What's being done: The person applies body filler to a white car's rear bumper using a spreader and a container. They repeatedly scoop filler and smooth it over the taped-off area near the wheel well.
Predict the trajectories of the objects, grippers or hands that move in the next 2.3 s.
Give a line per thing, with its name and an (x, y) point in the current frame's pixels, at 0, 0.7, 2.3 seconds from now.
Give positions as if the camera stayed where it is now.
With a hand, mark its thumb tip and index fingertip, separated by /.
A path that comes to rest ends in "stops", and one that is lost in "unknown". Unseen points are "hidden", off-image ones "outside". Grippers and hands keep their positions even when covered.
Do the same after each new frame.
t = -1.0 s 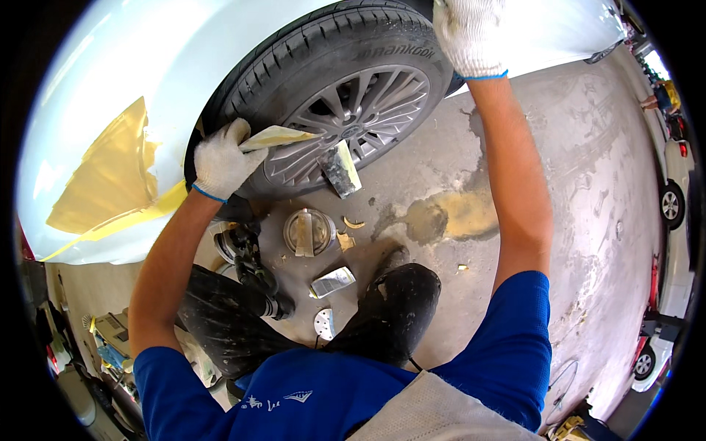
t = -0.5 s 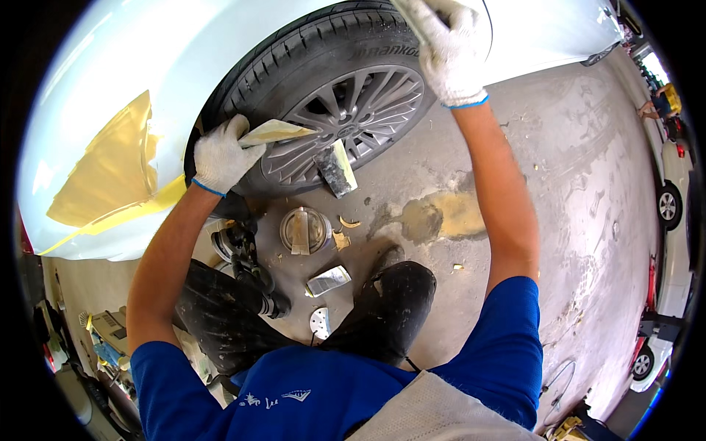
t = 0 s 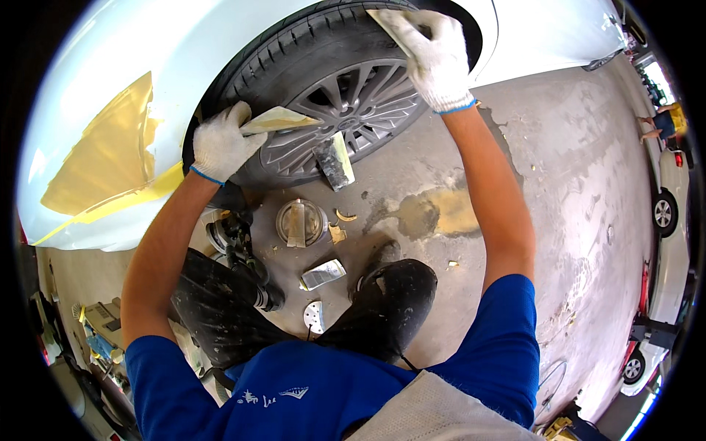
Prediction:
yellowish filler-coated spreader: (276, 119) (285, 117) (275, 308)
yellowish filler-coated spreader: (392, 25) (365, 26) (291, 314)
left hand: (262, 132)/(247, 118) (264, 131)/(251, 115) (276, 330)/(276, 313)
right hand: (427, 46)/(394, 14) (379, 24)/(362, 8) (297, 326)/(290, 312)

